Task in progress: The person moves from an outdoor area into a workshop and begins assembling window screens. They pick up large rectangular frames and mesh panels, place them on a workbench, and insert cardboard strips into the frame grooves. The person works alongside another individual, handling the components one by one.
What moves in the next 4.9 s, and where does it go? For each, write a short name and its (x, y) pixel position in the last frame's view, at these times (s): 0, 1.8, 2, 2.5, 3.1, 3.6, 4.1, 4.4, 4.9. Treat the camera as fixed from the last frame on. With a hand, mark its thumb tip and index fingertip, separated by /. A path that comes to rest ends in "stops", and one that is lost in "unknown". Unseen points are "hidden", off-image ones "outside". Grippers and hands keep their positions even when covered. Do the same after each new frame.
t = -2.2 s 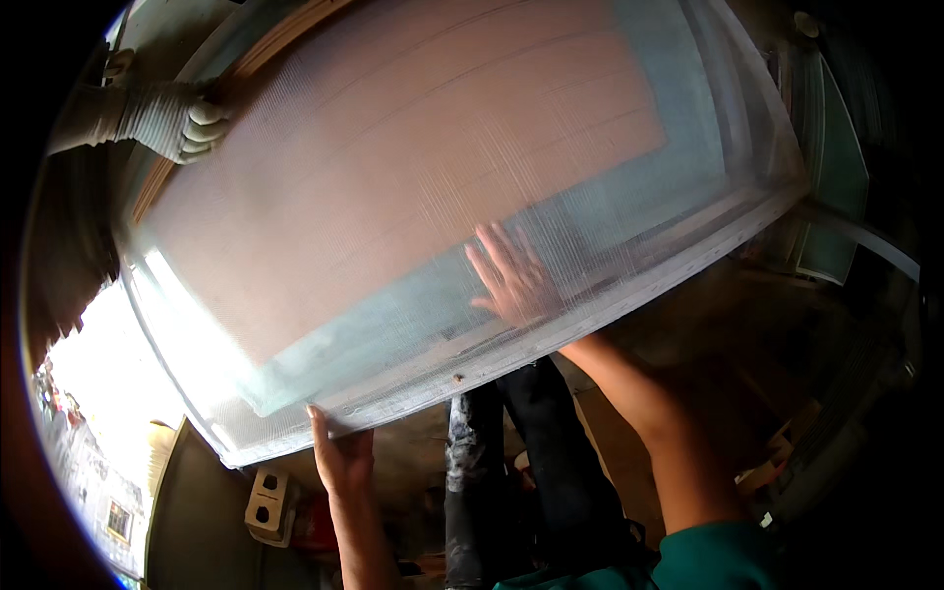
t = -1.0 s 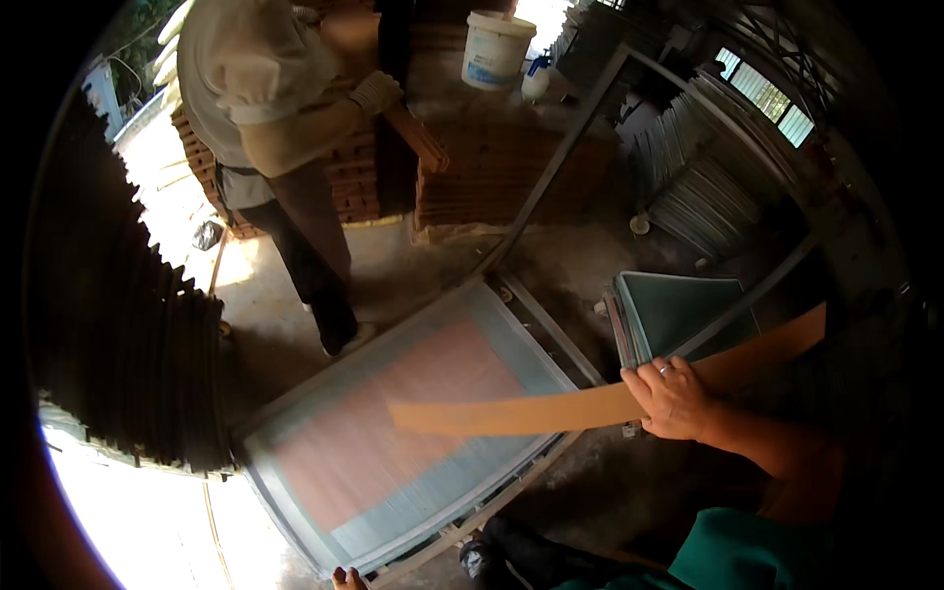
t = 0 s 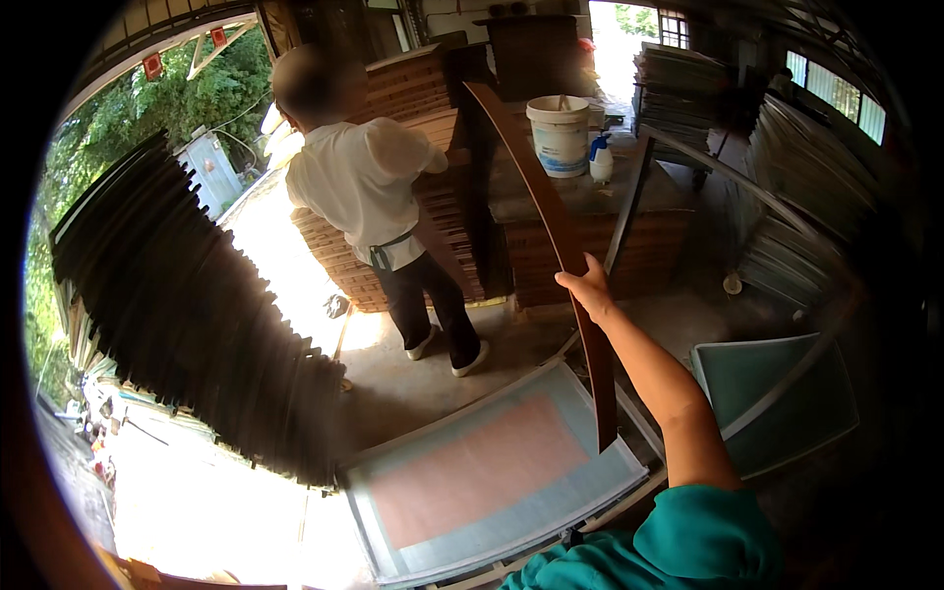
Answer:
white-framed mesh screen: (487, 475) (487, 475) (487, 475) (487, 475) (515, 476) (522, 476) (519, 488) (500, 468) (602, 436)
long brown strip: (572, 265) (463, 336) (468, 342) (501, 321) hidden hidden hidden hidden hidden
left hand: outside (457, 505)/(449, 494) (461, 510)/(455, 502) (468, 502)/(444, 483) outside outside (471, 578)/(491, 579) (495, 567)/(510, 577) (605, 575)/(609, 582)
right hand: (561, 274)/(568, 259) (459, 290)/(461, 304) (463, 297)/(461, 309) (500, 277)/(491, 294) (637, 458)/(646, 455) (632, 465)/(644, 461) (651, 504)/(659, 517) (670, 519)/(679, 524) (819, 537)/(822, 535)

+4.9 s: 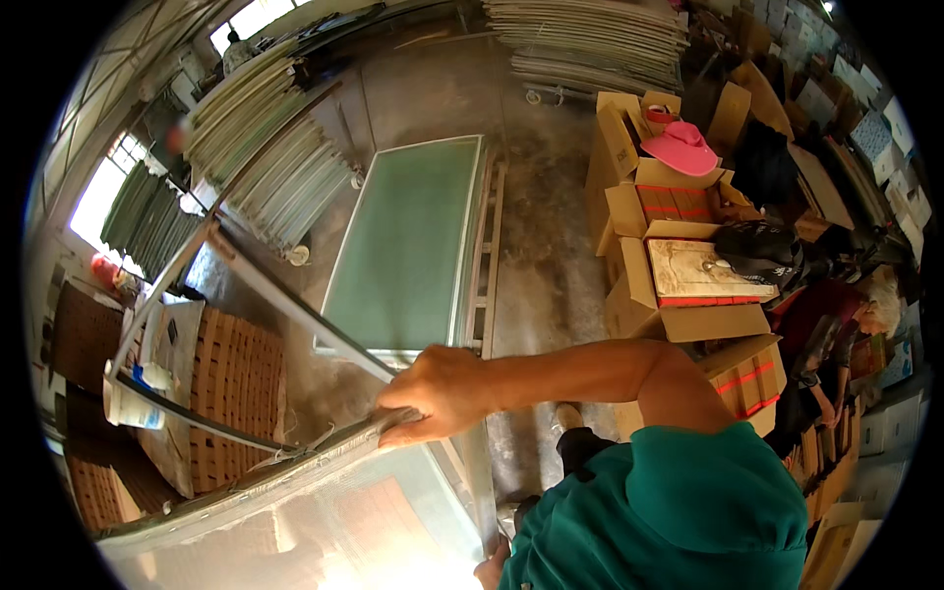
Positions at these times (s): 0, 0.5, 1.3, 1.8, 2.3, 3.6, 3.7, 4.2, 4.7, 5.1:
white-framed mesh screen: (332, 524) (252, 218) (402, 51) (440, 108) (408, 156) (396, 252) stops
left hand: (475, 545)/(493, 532) (393, 403)/(400, 373) (386, 113)/(395, 118) (476, 151)/(496, 148) (466, 169)/(479, 164) (532, 170)/(537, 165) (542, 173)/(546, 168) (581, 233)/(582, 240) (614, 354)/(613, 354) (626, 453)/(625, 451)
right hand: (394, 441)/(414, 411) (523, 91)/(519, 102) (595, 42)/(589, 54) (553, 21)/(562, 30) (463, 38)/(478, 39) (459, 136)/(464, 138) (459, 144)/(461, 144) (464, 175)/(467, 174) (448, 316)/(449, 311) (427, 418)/(424, 422)

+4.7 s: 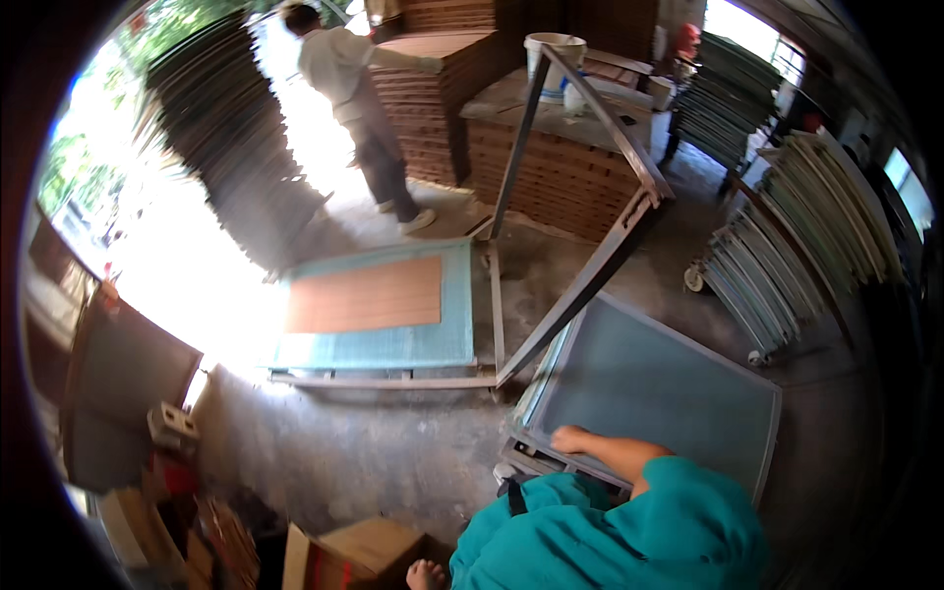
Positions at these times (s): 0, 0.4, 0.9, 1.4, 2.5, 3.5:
left hand: (426, 559)/(428, 559) (348, 513)/(351, 514) (283, 410)/(283, 413) (282, 412)/(282, 415) (335, 318)/(341, 304) (331, 287)/(338, 275)
right hand: (552, 445)/(558, 447) (461, 386)/(462, 381) (424, 348)/(425, 333) (399, 333)/(399, 323) (410, 299)/(403, 290) (413, 277)/(407, 267)

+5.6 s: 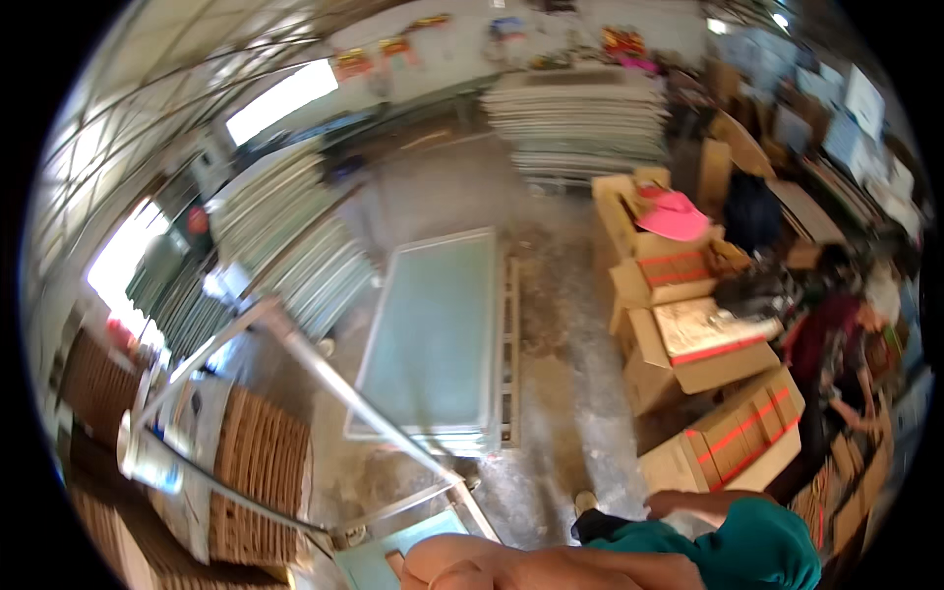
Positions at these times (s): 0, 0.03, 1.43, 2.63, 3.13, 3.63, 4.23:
metal cart with stacked screens: (443, 347) (443, 347) (443, 347) (469, 146) (463, 132) (452, 138) (433, 137)
left hand: (423, 566)/outside (478, 510)/outside (501, 115)/(515, 121) (481, 147)/(482, 148) (487, 135)/(486, 137) (451, 132)/(453, 132) (432, 133)/(433, 134)
right hand: (649, 517)/(644, 506) (650, 511)/(645, 501) (590, 218)/(588, 216) (495, 147)/(491, 151) (498, 136)/(493, 137) (462, 132)/(462, 130) (444, 126)/(444, 127)

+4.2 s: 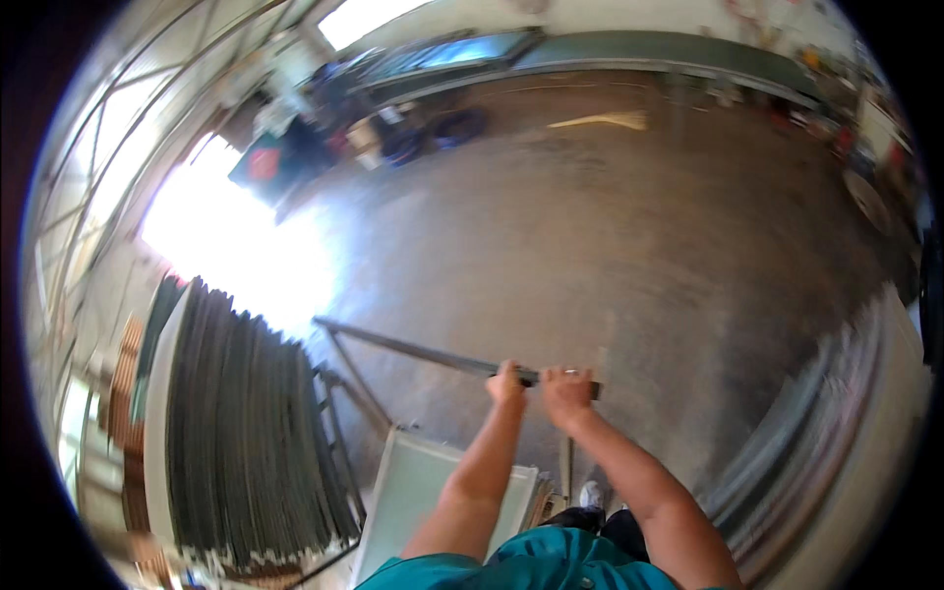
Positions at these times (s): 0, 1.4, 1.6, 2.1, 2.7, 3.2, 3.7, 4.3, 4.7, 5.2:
metal cart with green mesh: outside outside outside outside outside outside (279, 451) (397, 467) (403, 310) (387, 139)
metal cart with stacked screens: (450, 509) (427, 353) (430, 338) (432, 310) (434, 261) stops
left hand: (512, 361)/(514, 367) (459, 198)/(465, 210) (461, 261)/(468, 275) (576, 296)/(586, 288) (551, 380)/(555, 401) (341, 579)/(268, 586) (363, 554)/(338, 557) (315, 343)/(312, 336) (412, 160)/(404, 191) (566, 83)/(586, 121)
right hand: (551, 383)/(553, 377) (471, 173)/(465, 167) (462, 153)/(455, 147) (443, 125)/(439, 122) (456, 281)/(452, 291) (357, 392)/(321, 402) (339, 469)/(324, 472) (314, 342)/(303, 350) (391, 249)/(384, 251) (503, 157)/(483, 158)

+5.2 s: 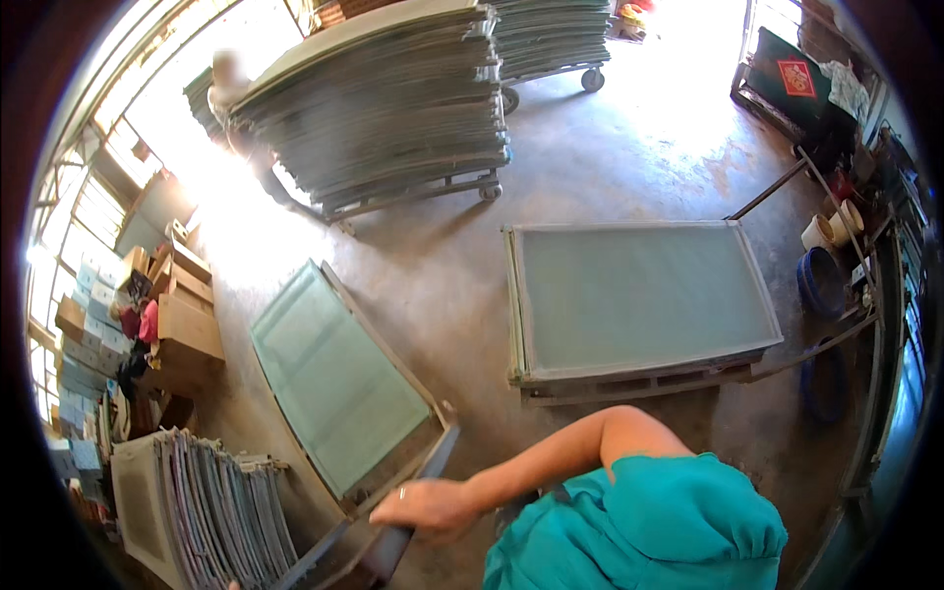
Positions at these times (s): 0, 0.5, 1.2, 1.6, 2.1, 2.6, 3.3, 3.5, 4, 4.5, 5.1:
metal cart with green mesh: (347, 391) (364, 427) (479, 559) stops
metal cart with stacked screens: (649, 322) (649, 322) (649, 322) (649, 322) (649, 322) (649, 322) (823, 247) (813, 238) (780, 198) (744, 143) (663, 110)
left hand: outside/(233, 582) outside (452, 427)/(436, 408) (732, 319)/(735, 303) (815, 357)/(820, 347) (839, 344)/(839, 335) (858, 287)/(848, 285) (850, 269)/(839, 265) (814, 203)/(804, 200) (767, 149)/(753, 149) (681, 102)/(668, 102)
right hand: (426, 540)/(379, 518) (539, 496)/(533, 491) (701, 409)/(695, 408) (753, 494)/(749, 500) (816, 455)/(814, 457) (883, 309)/(889, 305) (860, 295)/(858, 297) (849, 283)/(846, 284) (815, 218)/(812, 222) (772, 166)/(766, 168) (691, 111)/(688, 114)

